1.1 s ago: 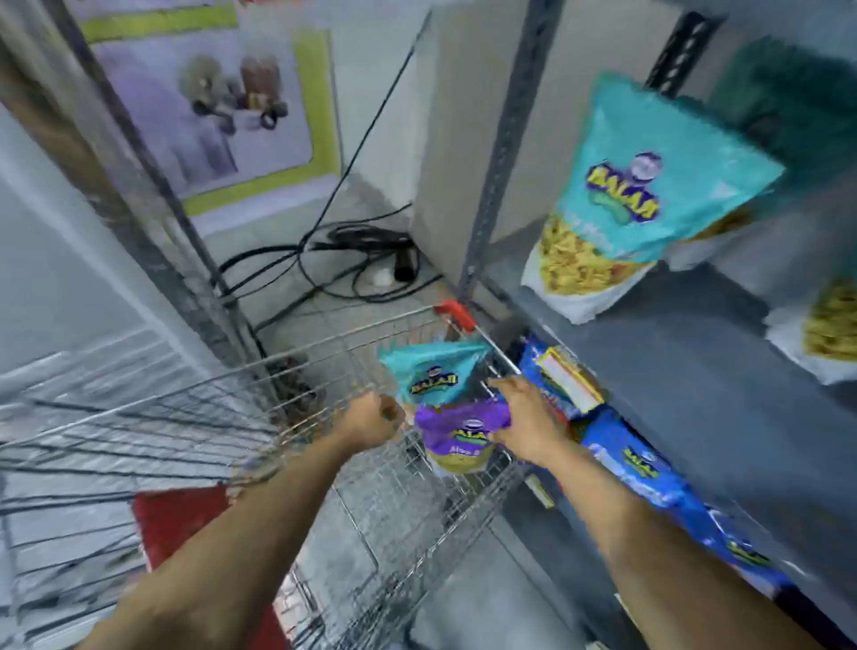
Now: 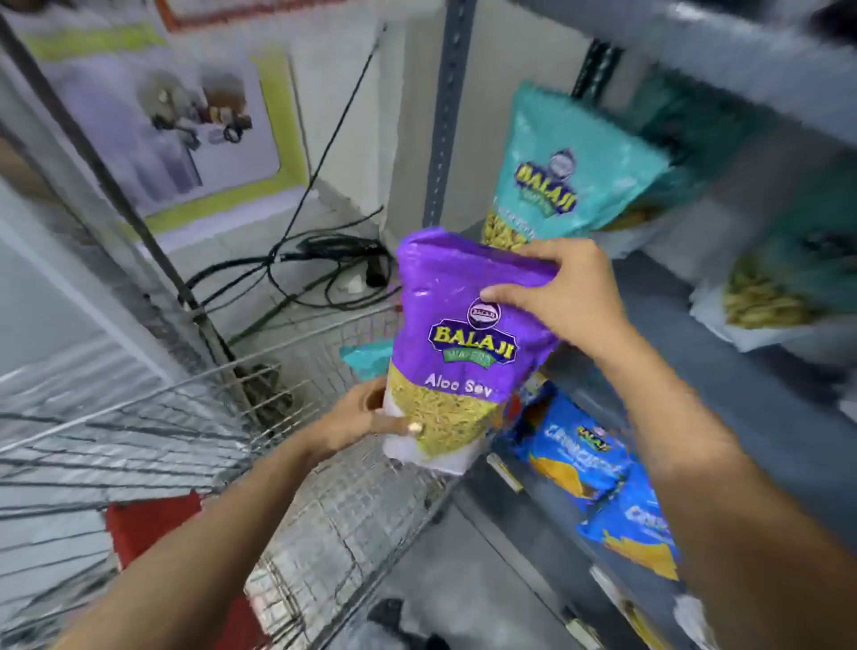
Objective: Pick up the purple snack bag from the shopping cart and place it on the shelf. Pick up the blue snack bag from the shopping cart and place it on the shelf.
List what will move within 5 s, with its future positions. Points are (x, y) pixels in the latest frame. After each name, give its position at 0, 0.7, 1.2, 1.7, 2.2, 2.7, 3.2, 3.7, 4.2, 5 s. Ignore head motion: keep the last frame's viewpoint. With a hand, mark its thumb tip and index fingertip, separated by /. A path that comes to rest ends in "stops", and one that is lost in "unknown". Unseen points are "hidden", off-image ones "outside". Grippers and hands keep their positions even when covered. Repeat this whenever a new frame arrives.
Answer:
purple Balaji Aloo Sev snack bag: (462, 351) outside outside outside stops
teal Balaji snack bag: (368, 359) (368, 359) (368, 359) (368, 359) (368, 359) (397, 371) (410, 361) (707, 319) (760, 327) (763, 322)
teal Balaji snack bag: (556, 181) (556, 181) (556, 181) (556, 181) (556, 181) (556, 181) (556, 181) (556, 181) (556, 181) (531, 204)
left hand: (415, 436)/(417, 402) (844, 538)/(826, 509) outside (762, 471)/(759, 437) (356, 388)/(352, 393) (393, 405)/(382, 381) (392, 394)/(387, 379) (636, 356)/(631, 336) (673, 341)/(672, 325) (539, 304)/(482, 238)
right hand: (476, 288)/(504, 276) outside outside outside (415, 396)/(429, 396) (396, 381)/(416, 374) (416, 360)/(427, 355) (701, 323)/(705, 325) (762, 325)/(752, 336) (649, 390)/(722, 364)

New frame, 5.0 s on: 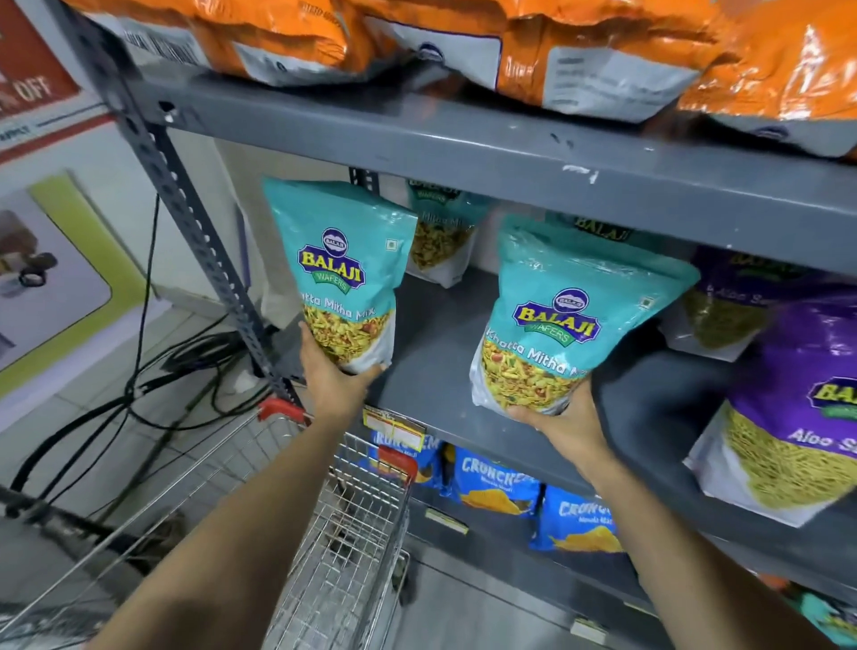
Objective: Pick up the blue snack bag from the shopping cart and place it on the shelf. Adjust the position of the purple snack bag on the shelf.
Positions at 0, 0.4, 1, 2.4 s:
purple Balaji Aloo Sev snack bag: (807, 415) (807, 415) (807, 415) (774, 397)
teal Balaji snack bag: (339, 275) (342, 280) (341, 295) (341, 295)
left hand: (386, 366)/(304, 323) (387, 368)/(308, 326) (466, 409)/(463, 395) (762, 497)/(711, 419)
right hand: (506, 414)/(558, 358) (507, 425)/(553, 369) (573, 456)/(624, 396) outside

